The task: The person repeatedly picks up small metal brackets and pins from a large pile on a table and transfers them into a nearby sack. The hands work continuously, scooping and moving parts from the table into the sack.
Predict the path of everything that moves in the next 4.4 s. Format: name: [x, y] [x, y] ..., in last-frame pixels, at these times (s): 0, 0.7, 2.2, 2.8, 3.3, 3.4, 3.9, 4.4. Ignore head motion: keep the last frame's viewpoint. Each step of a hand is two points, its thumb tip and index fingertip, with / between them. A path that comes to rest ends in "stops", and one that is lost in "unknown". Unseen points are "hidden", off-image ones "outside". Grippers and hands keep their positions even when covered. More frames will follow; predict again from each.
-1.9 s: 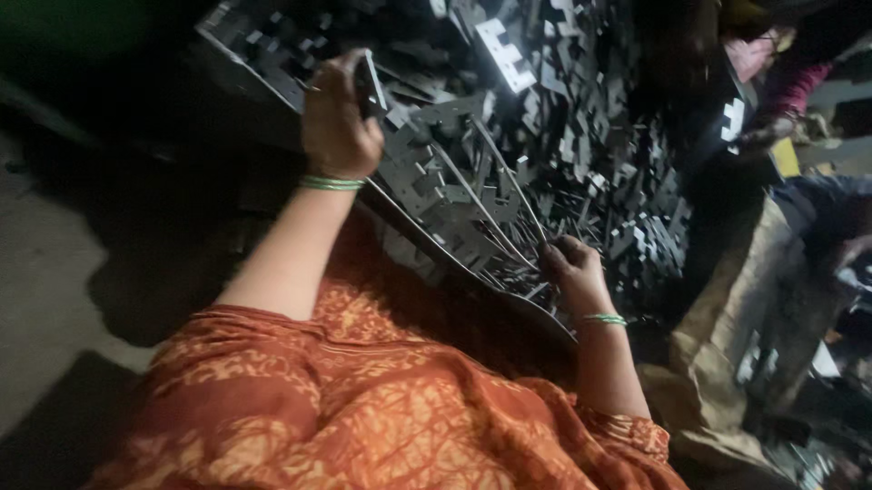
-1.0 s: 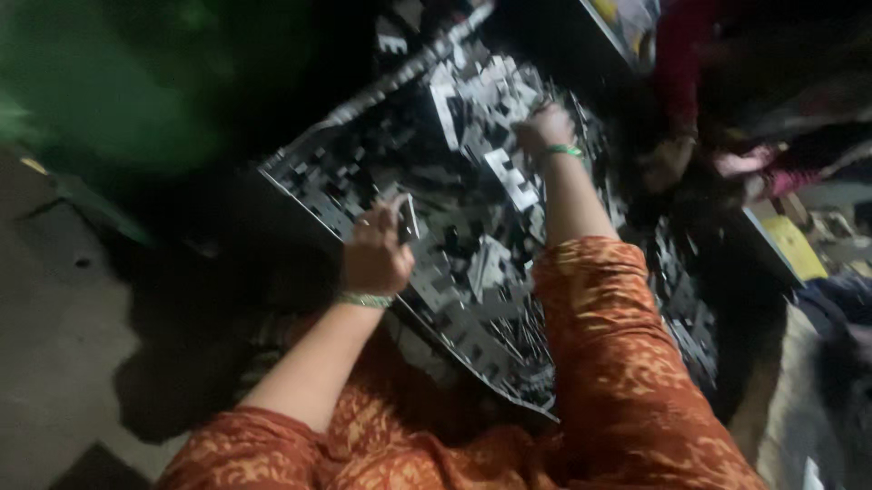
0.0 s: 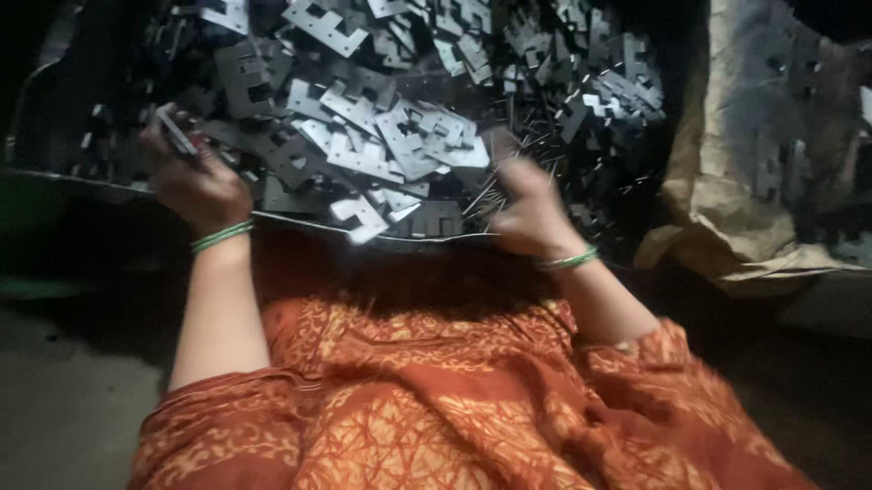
long metal tongs: hidden [528, 178] [632, 134] [627, 194] [492, 167] [459, 161] [252, 119] [252, 119]
small stack of hinge plates: [180, 136] [307, 137] [443, 174] [418, 186] [476, 217] [462, 186] [456, 181] [480, 206]
left hand: [192, 128]/[164, 102] [309, 165]/[295, 111] [438, 188]/[443, 144] [417, 200]/[420, 161] [479, 213]/[483, 203] [465, 190]/[468, 172] [447, 180]/[457, 166] [476, 182]/[498, 179]
right hand: [488, 199]/[482, 136] [536, 223]/[550, 188] [604, 178]/[609, 183] [596, 259]/[629, 221] [501, 133]/[518, 102] [527, 145]/[563, 121] [560, 187]/[560, 171] [570, 208]/[566, 200]

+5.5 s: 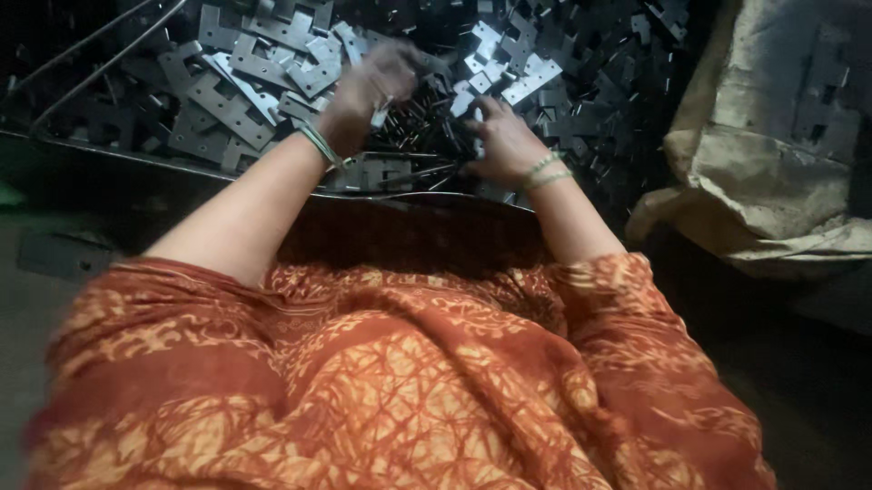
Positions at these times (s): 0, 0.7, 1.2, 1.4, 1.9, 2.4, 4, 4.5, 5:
small stack of hinge plates: [395, 84] [395, 36] [482, 104] [749, 115] hidden hidden hidden hidden hidden
notched steel hinge plate: [477, 129] [661, 117] [488, 105] [752, 115] hidden hidden hidden hidden hidden
notched steel hinge plate: hidden hidden hidden hidden [545, 93] [590, 114] hidden hidden hidden
notched steel hinge plate: hidden hidden hidden hidden [435, 56] [441, 35] hidden hidden hidden
notched steel hinge plate: hidden hidden hidden hidden hidden hidden [326, 56] outside hidden
left hand: [415, 95]/[413, 98] [397, 46]/[395, 23] [494, 74]/[506, 76] [443, 79]/[409, 32] [425, 76]/[433, 68] [441, 48]/[445, 35] [352, 121]/[358, 100] [317, 22]/[317, 26] [424, 114]/[450, 109]
right hand: [464, 173]/[458, 126] [680, 94]/[686, 77] [495, 130]/[500, 86] [738, 113]/[770, 93] [502, 152]/[525, 106] [597, 141]/[597, 116] unknown

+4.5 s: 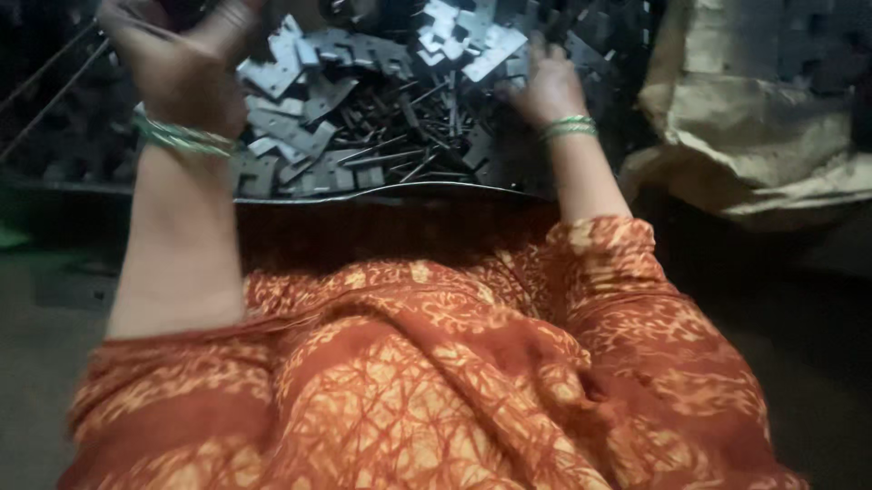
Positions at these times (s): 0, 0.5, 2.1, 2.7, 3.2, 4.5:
notched steel hinge plate: hidden [547, 94] [860, 9] hidden hidden hidden
notched steel hinge plate: hidden hidden hidden [311, 19] [396, 23] hidden
notched steel hinge plate: hidden hidden hidden [520, 102] [589, 55] hidden
left hand: [265, 30]/[266, 34] [399, 106]/[426, 97] [250, 96]/[232, 75] [338, 30]/[338, 16] [413, 38]/[414, 38] [364, 39]/[353, 28]
right hand: [505, 97]/[522, 53] [539, 106]/[546, 84] [861, 23]/outside [536, 103]/[530, 73] [605, 72]/[625, 49] [514, 100]/[529, 46]

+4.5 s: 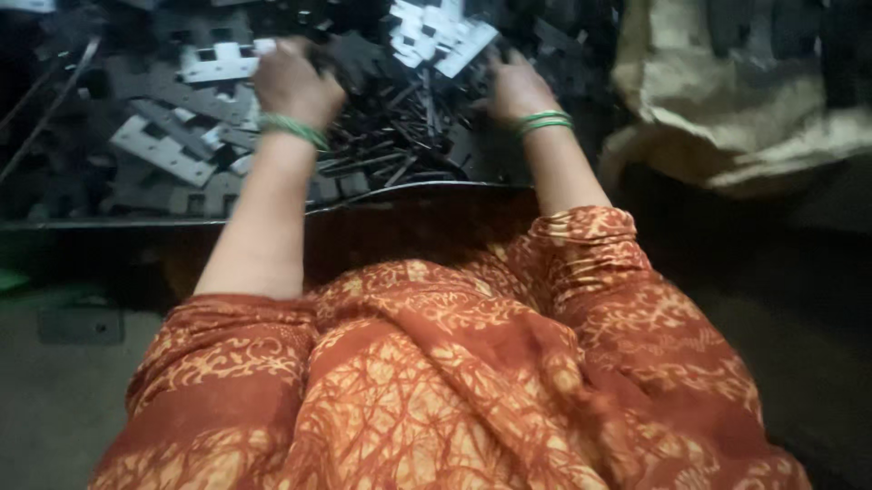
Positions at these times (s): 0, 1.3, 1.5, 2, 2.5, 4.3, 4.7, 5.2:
notched steel hinge plate: hidden [560, 99] [530, 68] [488, 105] hidden hidden hidden hidden
notched steel hinge plate: hidden [321, 94] [344, 77] hidden hidden hidden hidden hidden
left hand: [329, 70]/[317, 61] [400, 120]/[409, 110] [355, 48]/[367, 46] [357, 135]/[362, 108] [339, 146]/[343, 123] [376, 57]/[349, 20] [350, 39]/[333, 15] [300, 79]/[288, 58]
right hand: [485, 107]/[492, 53] [550, 97]/[560, 64] [531, 88]/[548, 46] [511, 119]/[502, 82] [676, 19]/[674, 11] [616, 28]/[615, 25] [627, 51]/[621, 40] [512, 156]/[510, 138]

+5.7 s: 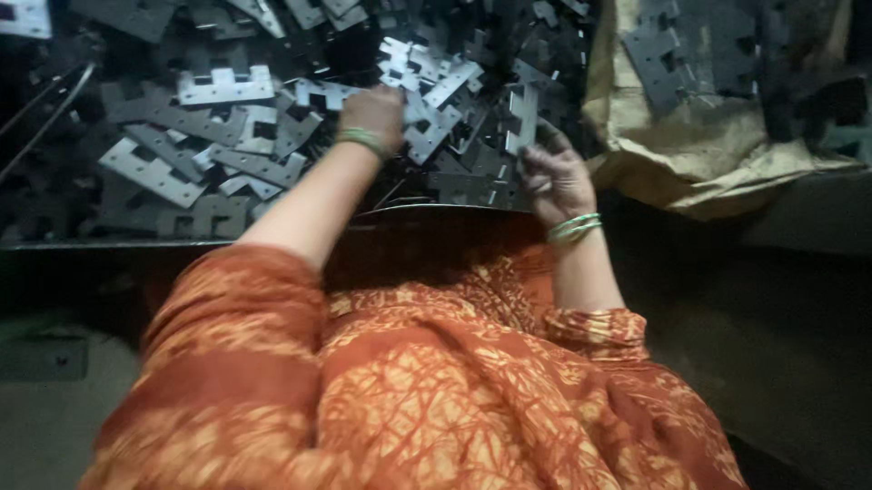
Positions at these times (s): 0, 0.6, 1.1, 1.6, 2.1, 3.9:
notched steel hinge plate: [406, 109] [437, 106] hidden hidden hidden hidden
notched steel hinge plate: [522, 120] [469, 127] [704, 45] hidden hidden hidden
notched steel hinge plate: hidden hidden hidden [419, 133] [517, 131] [584, 49]
left hand: [394, 113]/[394, 101] [434, 127]/[437, 115] [334, 125]/[331, 106] [297, 32]/[300, 25] [362, 99]/[348, 51] [277, 94]/[290, 94]
right hand: [525, 150]/[529, 127] [468, 151]/[468, 115] [698, 45]/[682, 22] [446, 144]/[422, 129] [527, 124]/[523, 122] [536, 46]/[543, 10]

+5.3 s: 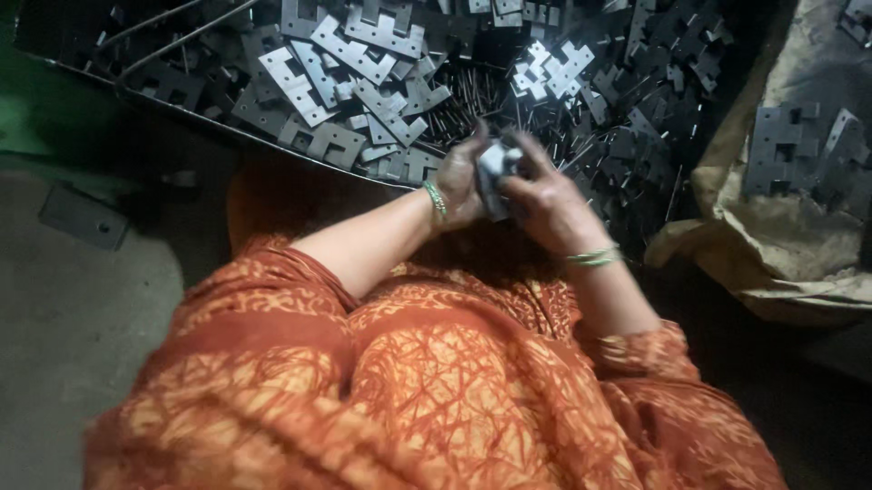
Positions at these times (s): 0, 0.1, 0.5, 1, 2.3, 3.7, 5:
pair of steel hinge leaves: [496, 174] [487, 163] [499, 154] [579, 158] [805, 147] hidden hidden
notched steel hinge plate: hidden hidden hidden hidden [379, 100] [395, 91] [840, 146]
left hand: [479, 130]/[513, 152] [474, 115]/[512, 145] [472, 102]/[524, 134] [531, 128]/[572, 138] [393, 132]/[383, 97] [410, 109]/[394, 81] [404, 113]/[399, 103]
right hand: [524, 192]/[506, 183] [495, 186]/[480, 165] [503, 196]/[508, 151] [584, 177]/[599, 127] [780, 150]/[792, 144] [542, 172]/[527, 133] [806, 149]/[844, 109]

